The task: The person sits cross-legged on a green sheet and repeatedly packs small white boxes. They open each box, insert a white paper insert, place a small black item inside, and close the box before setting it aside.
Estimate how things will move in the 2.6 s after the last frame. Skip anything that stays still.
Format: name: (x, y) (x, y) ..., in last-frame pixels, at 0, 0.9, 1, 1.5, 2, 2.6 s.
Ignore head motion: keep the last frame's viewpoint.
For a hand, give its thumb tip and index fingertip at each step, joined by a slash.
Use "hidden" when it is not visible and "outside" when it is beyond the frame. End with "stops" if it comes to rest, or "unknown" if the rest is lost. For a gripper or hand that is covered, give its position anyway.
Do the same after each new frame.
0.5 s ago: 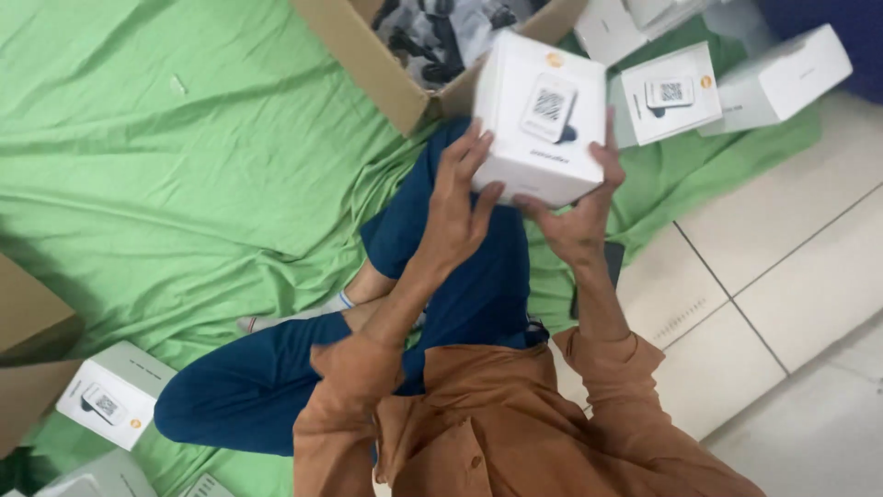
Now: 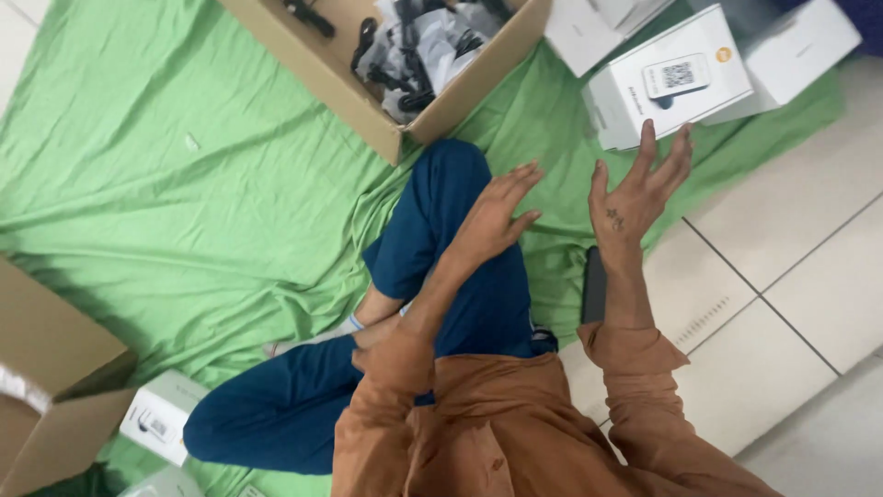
white product box with QR code picture: (164, 417) (68, 481) (53, 469) (148, 307) (270, 221) (268, 235)
left hand: (532, 217)/(534, 172) (141, 438)/(153, 441) (142, 419)/(149, 424) (219, 305)/(179, 255) (288, 258)/(289, 249) (364, 273)/(346, 256)
right hand: (593, 164)/(640, 124) (129, 439)/(122, 397) (121, 418)/(116, 378) (278, 252)/(261, 186) (311, 201)/(310, 159) (285, 199)/(271, 184)

